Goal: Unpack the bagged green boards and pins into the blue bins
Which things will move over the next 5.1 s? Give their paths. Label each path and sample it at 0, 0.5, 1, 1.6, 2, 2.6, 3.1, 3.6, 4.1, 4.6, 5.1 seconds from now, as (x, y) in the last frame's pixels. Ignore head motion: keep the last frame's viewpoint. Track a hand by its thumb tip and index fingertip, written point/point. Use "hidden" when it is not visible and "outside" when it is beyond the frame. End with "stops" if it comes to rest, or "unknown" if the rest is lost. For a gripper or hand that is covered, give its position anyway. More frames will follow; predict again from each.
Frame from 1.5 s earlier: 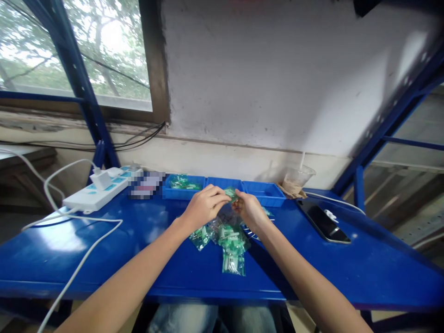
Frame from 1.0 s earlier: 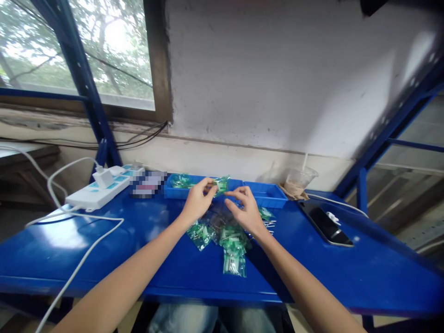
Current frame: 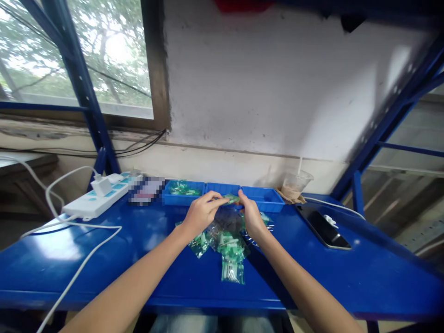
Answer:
small bag of green parts: (231, 199) (221, 201) (230, 197) (201, 173) hidden hidden hidden hidden hidden hidden hidden
small clear zip bag: hidden hidden hidden hidden hidden (221, 207) (227, 208) (224, 194) (227, 206) (226, 203) (221, 201)
left hand: (218, 203)/(230, 201) (216, 192)/(218, 201) (223, 206)/(231, 205) (195, 180)/(197, 180) (205, 196)/(207, 194) (216, 207)/(216, 208) (224, 207)/(227, 210) (220, 197)/(221, 200) (222, 208)/(227, 208) (221, 199)/(224, 199) (218, 195)/(222, 203)
right hand: (237, 194)/(230, 203) (230, 205)/(221, 197) (234, 195)/(230, 205) (232, 204)/(225, 202) (238, 208)/(232, 210) (224, 204)/(222, 213) (228, 200)/(227, 204) (228, 205)/(223, 201) (229, 199)/(228, 201) (229, 199)/(226, 206) (230, 205)/(220, 202)

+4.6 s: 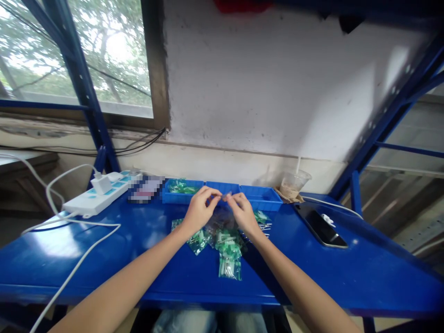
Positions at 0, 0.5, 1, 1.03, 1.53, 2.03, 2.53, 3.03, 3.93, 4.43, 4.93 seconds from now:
small clear zip bag: (224, 202) (219, 199) (227, 195) (228, 195) (232, 192) hidden hidden hidden hidden hidden hidden
small clear zip bag: hidden hidden hidden hidden (218, 214) (222, 202) (224, 199) (229, 194) (222, 195) (223, 202) (220, 201)
left hand: (219, 197)/(222, 197) (216, 193)/(220, 202) (222, 204)/(227, 203) (221, 204)/(225, 202) (219, 216)/(213, 213) (216, 204)/(218, 205) (217, 199)/(221, 198) unknown
right hand: (227, 197)/(224, 204) (229, 204)/(219, 200) (231, 195)/(232, 201) (233, 194)/(235, 199) (242, 187)/(240, 189) (237, 190)/(235, 187) (228, 194)/(229, 202) (235, 193)/(235, 197) (223, 206)/(221, 201) (225, 199)/(226, 201) (221, 205)/(223, 203)

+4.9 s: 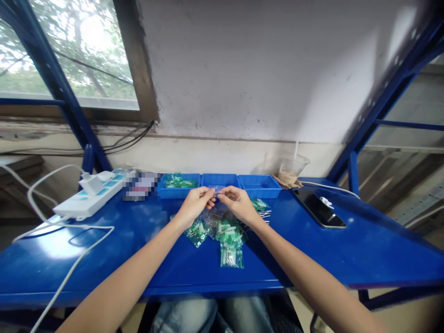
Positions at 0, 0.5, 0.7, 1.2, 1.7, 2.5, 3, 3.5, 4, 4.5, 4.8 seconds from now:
small clear zip bag: (216, 192) (217, 199) (218, 193) (219, 191) (217, 192) (218, 195) (219, 195) (219, 198) (216, 196) (212, 182) (219, 186)
left hand: (216, 191)/(216, 196) (217, 198)/(217, 196) (218, 195)/(217, 195) (217, 193)/(212, 189) (214, 189)/(214, 190) (215, 192)/(216, 189) (217, 193)/(219, 193) (218, 197)/(220, 198) (212, 188)/(215, 200) (211, 187)/(211, 188) (216, 191)/(216, 192)
right hand: (218, 196)/(220, 195) (217, 198)/(221, 199) (219, 196)/(221, 198) (218, 194)/(222, 195) (219, 193)/(223, 190) (223, 197)/(221, 188) (221, 194)/(220, 196) (219, 194)/(221, 198) (221, 194)/(219, 194) (220, 193)/(222, 185) (222, 191)/(222, 194)

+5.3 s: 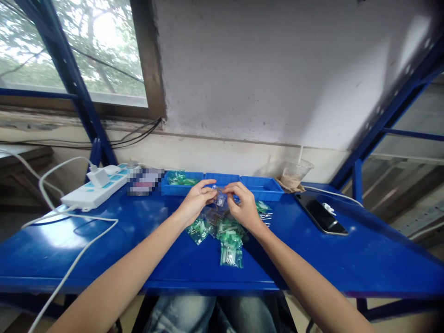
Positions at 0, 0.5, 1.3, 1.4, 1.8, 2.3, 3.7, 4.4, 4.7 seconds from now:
small clear zip bag: hidden hidden (218, 203) (219, 200) (222, 192) (225, 191) (225, 191) (223, 190) (222, 185)
left hand: (218, 191)/(217, 182) (215, 191)/(218, 192) (218, 205)/(215, 202) (217, 201)/(215, 199) (215, 196)/(220, 201) (223, 194)/(223, 191) (222, 195)/(223, 198) (223, 195)/(223, 196) (220, 192)/(219, 192)
right hand: (229, 194)/(223, 193) (224, 191)/(223, 189) (258, 176)/(259, 167) (255, 179)/(255, 173) (222, 193)/(222, 189) (229, 191)/(232, 192) (226, 193)/(230, 196) (225, 193)/(227, 192) (224, 192)/(226, 193)

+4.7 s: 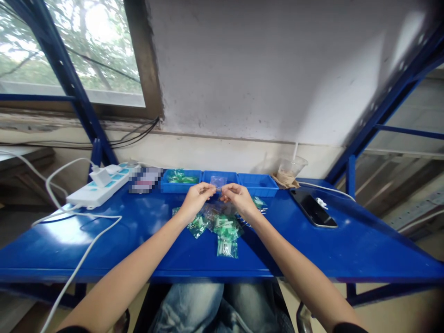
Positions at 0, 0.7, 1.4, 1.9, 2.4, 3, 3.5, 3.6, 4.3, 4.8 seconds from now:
small clear zip bag: (219, 183) (217, 186) (217, 190) (219, 188) (218, 188) (220, 195) (219, 194) (218, 192) (216, 194) (215, 190)

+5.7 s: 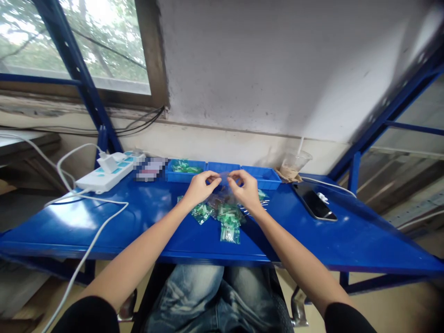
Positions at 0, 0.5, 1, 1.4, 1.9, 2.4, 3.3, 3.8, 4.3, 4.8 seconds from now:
small clear zip bag: hidden hidden (216, 180) (220, 180) (217, 179) (222, 177) (222, 174) (217, 182) (217, 181) (297, 141)
left hand: (219, 180)/(220, 180) (212, 196)/(213, 193) (213, 182)/(212, 179) (216, 178)/(216, 178) (216, 172)/(218, 182) (216, 176)/(215, 175) (216, 177)/(218, 178) (216, 178)/(219, 184) (212, 181)/(216, 185) (209, 186)/(205, 185)
right hand: (232, 176)/(231, 174) (241, 170)/(241, 160) (220, 180)/(218, 182) (224, 174)/(220, 180) (224, 180)/(221, 180) (229, 168)/(224, 180) (230, 172)/(226, 177) (222, 180)/(218, 178) (223, 175)/(220, 184) (298, 146)/(298, 149)

